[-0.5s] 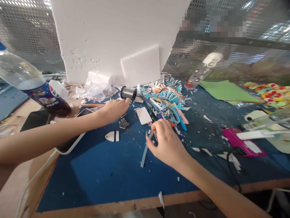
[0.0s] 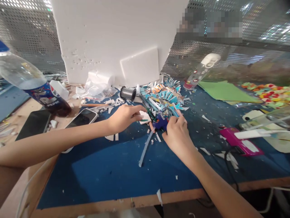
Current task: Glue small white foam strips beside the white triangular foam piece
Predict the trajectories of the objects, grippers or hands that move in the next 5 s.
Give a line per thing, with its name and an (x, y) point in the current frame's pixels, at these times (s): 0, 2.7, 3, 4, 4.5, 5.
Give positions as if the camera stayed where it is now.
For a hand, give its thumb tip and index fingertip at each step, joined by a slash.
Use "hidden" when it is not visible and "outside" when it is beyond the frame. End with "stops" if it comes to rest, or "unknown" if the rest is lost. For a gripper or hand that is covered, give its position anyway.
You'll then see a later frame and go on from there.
blue hot glue gun: (161, 124) (142, 131) (144, 131) (145, 131) (142, 131) (161, 116)
left hand: (143, 117)/(144, 113) (112, 132)/(108, 122) (112, 131)/(107, 122) (111, 130)/(107, 122) (111, 130)/(107, 122) (110, 129)/(107, 120)
right hand: (167, 131)/(167, 124) (133, 137)/(133, 135) (133, 139)/(135, 137) (136, 136)/(134, 132) (135, 134)/(133, 133) (151, 121)/(165, 115)

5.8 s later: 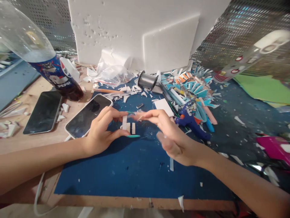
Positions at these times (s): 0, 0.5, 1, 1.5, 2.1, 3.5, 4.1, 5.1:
small white foam strip: (125, 122) (129, 124) (133, 129) (145, 129) (144, 130) (144, 128) (146, 126) (140, 128)
left hand: (132, 133)/(128, 115) (135, 134)/(135, 116) (136, 142)/(139, 121) (140, 161)/(131, 148) (141, 154)/(133, 146) (131, 139)/(134, 131) (133, 130)/(132, 120) (131, 126)/(128, 117)
right hand: (159, 138)/(142, 117) (152, 105)/(159, 116) (130, 120)/(138, 127) (143, 120)/(152, 129) (143, 122)/(152, 129) (149, 136)/(149, 124) (152, 134)/(151, 122) (147, 136)/(146, 122)

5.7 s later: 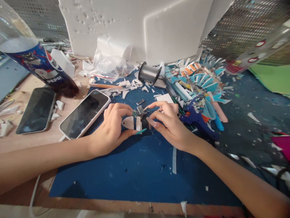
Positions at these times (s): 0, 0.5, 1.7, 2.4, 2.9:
left hand: (137, 127)/(132, 117) (132, 129)/(130, 120) (132, 129)/(131, 121) (131, 134)/(131, 120) (130, 134)/(132, 122)
right hand: (152, 122)/(151, 125) (149, 125)/(153, 130) stops

